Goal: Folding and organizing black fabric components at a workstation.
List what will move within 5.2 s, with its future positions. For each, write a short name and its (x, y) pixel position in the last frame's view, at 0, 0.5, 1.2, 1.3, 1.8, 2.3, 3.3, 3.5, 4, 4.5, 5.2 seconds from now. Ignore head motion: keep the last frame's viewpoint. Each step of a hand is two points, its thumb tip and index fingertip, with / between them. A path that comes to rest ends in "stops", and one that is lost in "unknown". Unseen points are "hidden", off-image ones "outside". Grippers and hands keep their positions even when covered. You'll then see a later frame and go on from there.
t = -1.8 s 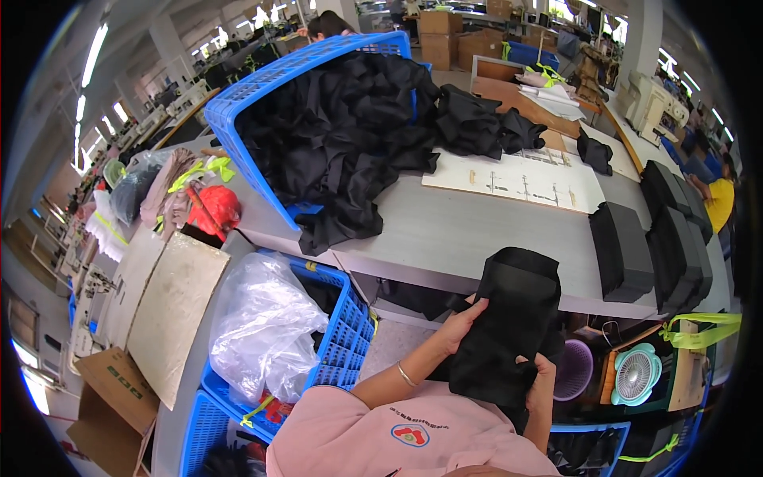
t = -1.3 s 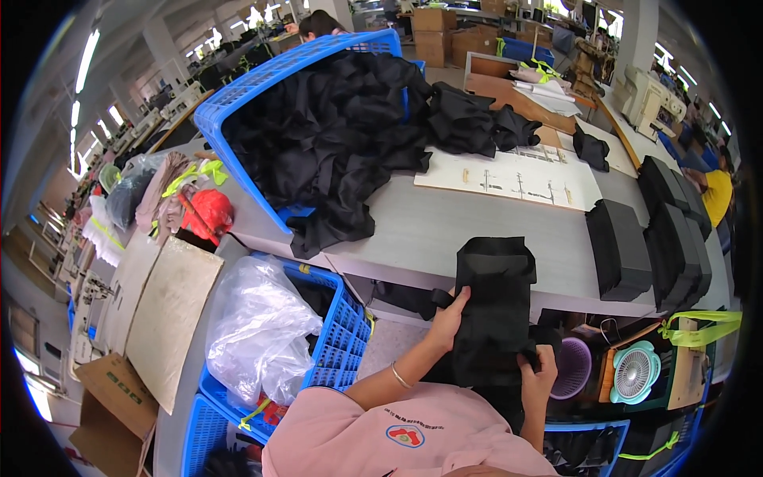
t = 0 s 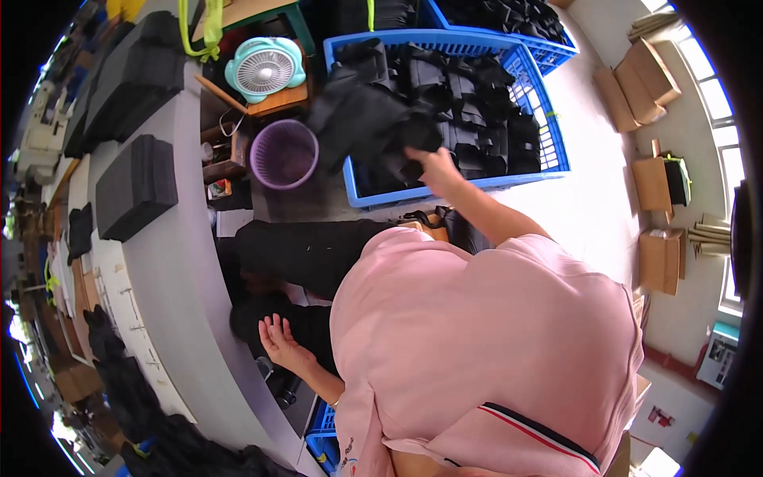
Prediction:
black fabric pouch with strap: hidden hidden hidden hidden hidden hidden (229, 470) (229, 470) (229, 470) (229, 470) (224, 442)
heap of black fabric pieces: (197, 456) (197, 456) (197, 456) (197, 456) (197, 456) (225, 476) outside outside outside outside outside
left hand: (269, 328)/(260, 322) (234, 440)/(211, 430) unknown
right hand: (404, 151)/(408, 147) (505, 169)/(521, 158) (273, 235)/(259, 227) (270, 240)/(258, 229) (250, 253)/(241, 242) (252, 244)/(243, 237) (259, 422)/(251, 443) (265, 436)/(256, 450) (267, 425)/(251, 433) (262, 422)/(247, 430) (231, 409)/(222, 414)

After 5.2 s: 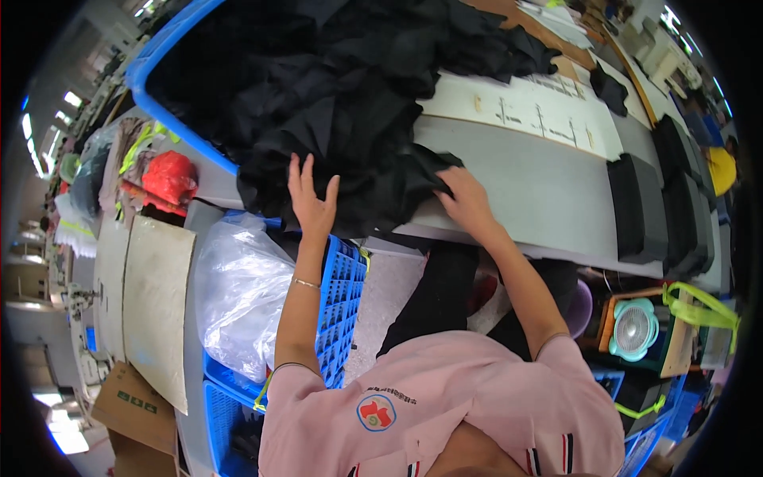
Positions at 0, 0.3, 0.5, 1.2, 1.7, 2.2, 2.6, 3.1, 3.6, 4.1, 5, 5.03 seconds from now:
black fabric pouch with strap: (427, 169) (521, 184) (535, 199) (528, 208) (537, 222) (538, 259) (520, 292) (531, 298) (549, 325) (552, 291) (443, 257) (445, 259)
heap of black fabric pieces: (312, 105) (300, 97) (308, 86) stops
left hand: (337, 177)/(312, 157) (347, 156)/(324, 140) (343, 158)/(323, 144) (507, 244)/(503, 207) (512, 226)/(513, 219) (541, 283)/(537, 278) (548, 334)/(547, 316) (554, 370)/(553, 361) (555, 360)/(550, 359) (568, 321)/(558, 320) (391, 159)/(403, 169) (400, 165)/(411, 175)
right hand: (442, 193)/(441, 176) (525, 212)/(541, 201) (517, 230)/(538, 212) (498, 239)/(524, 216) (508, 250)/(507, 229) (511, 271)/(505, 266) (514, 299)/(519, 289) (508, 275)/(506, 262) (504, 272)/(517, 270) (534, 249)/(531, 244) (509, 314)/(506, 300) (517, 309)/(521, 288)

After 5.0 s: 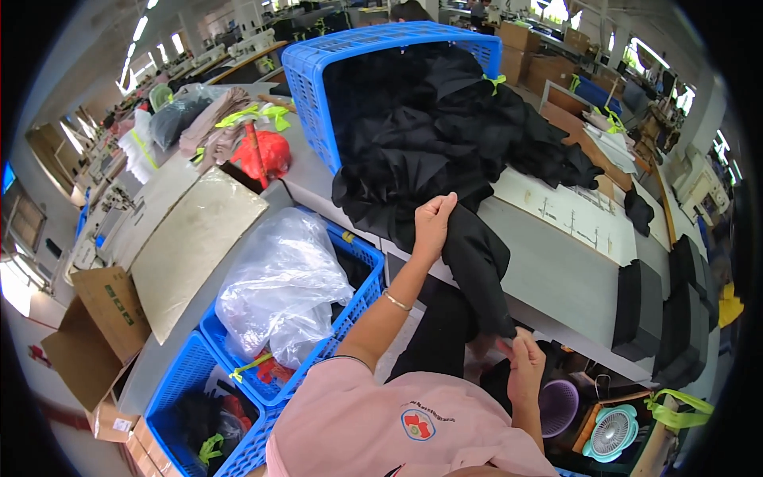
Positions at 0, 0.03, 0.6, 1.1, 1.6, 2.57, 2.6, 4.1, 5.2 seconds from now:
black fabric pouch with strap: (477, 262) (479, 263) (513, 352) (516, 381) (507, 299) (521, 297) (522, 296) (552, 274) (563, 297)
left hand: (456, 201)/(461, 212) (461, 205)/(466, 216) (529, 307)/(529, 313) (522, 394)/(536, 386) (506, 370)/(517, 361) (550, 311)/(552, 300) (549, 310)/(553, 297) (529, 301)/(532, 294) (546, 300)/(551, 291)
right hand: (510, 343)/(510, 333) (518, 342)/(524, 327) (540, 335)/(537, 332) (466, 337)/(462, 339) (561, 310)/(567, 304) (588, 309)/(594, 300) (579, 312)/(592, 301) (599, 287)/(596, 282) (571, 318)/(557, 304)

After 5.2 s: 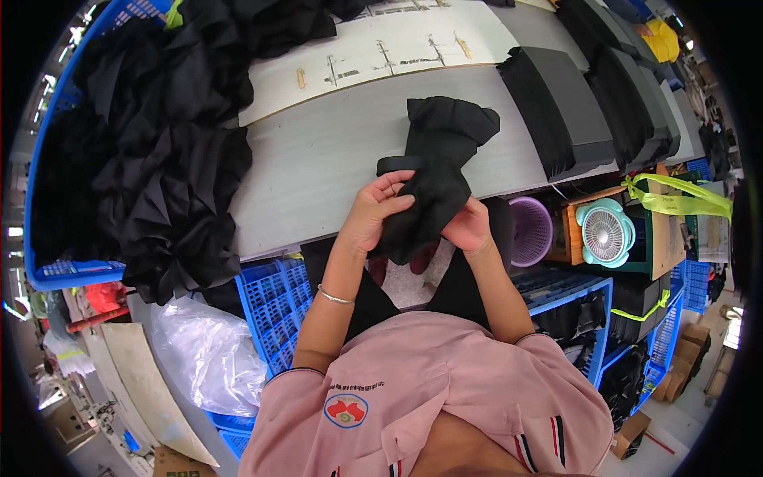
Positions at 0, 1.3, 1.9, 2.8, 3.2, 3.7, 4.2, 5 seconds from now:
black fabric pouch with strap: (434, 173) (406, 145) (384, 148) (375, 157) (375, 157) (375, 157) (382, 139) (457, 187)
flat black stiffener panel: hidden hidden (565, 97) (485, 193) (436, 243) (431, 251) (427, 246) hidden
left hand: (410, 198)/(412, 173) (392, 203)/(386, 165) (402, 144)/(389, 118) (463, 228)/(493, 232) (430, 243)/(460, 215) (440, 255)/(445, 232) (354, 206)/(357, 183) (424, 283)/(426, 246)
right hand: (465, 187)/(435, 178) (456, 192)/(453, 164) (557, 120)/(577, 108) (472, 252)/(478, 241) (463, 288)/(456, 285) (445, 284)/(453, 255) (458, 274)/(456, 248) (466, 206)/(455, 191)

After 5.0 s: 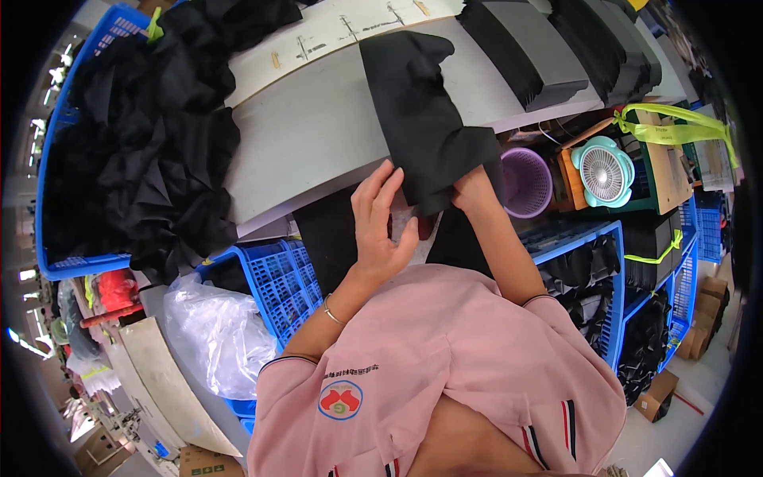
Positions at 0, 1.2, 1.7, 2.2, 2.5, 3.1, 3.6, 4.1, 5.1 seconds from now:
black fabric pouch with strap: (423, 119) (425, 123) (428, 107) (406, 103) (400, 108) (392, 122) (388, 167) (432, 223) hidden
left hand: (407, 216)/(396, 171) (418, 199)/(413, 149) (385, 182)/(379, 155) (402, 189)/(409, 186) (409, 187)/(413, 180) (373, 199)/(371, 196) (370, 189)/(360, 173) (390, 197)/(416, 193) unknown
right hand: (440, 140)/(431, 132) (444, 137)/(423, 129) (412, 151)/(418, 126) (397, 183)/(390, 159) (393, 176)/(390, 164) (390, 193)/(392, 181) (449, 202)/(446, 197) (469, 209)/(452, 205) (546, 204)/(551, 193)

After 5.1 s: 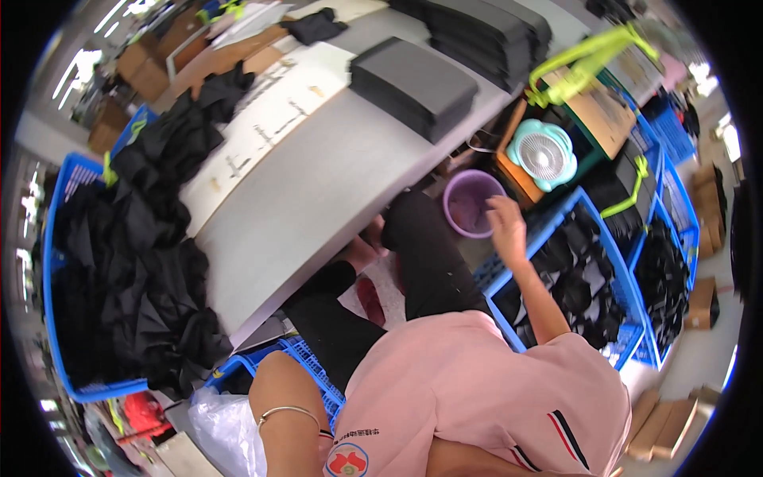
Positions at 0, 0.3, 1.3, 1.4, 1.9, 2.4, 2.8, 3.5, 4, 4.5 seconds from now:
black fabric pouch: (225, 92) (225, 92) (225, 92) (233, 84) (288, 198) (329, 229) (352, 248) (277, 280) (360, 288) (376, 308)
right hand: (491, 215)/(490, 204) (354, 200)/(342, 191) (238, 120)/(237, 107) (236, 112)/(239, 103) (321, 214)/(313, 212) (357, 256)/(355, 250) (320, 229)/(322, 217) (367, 282)/(355, 281) (358, 239)/(346, 234) (319, 281)/(328, 287)

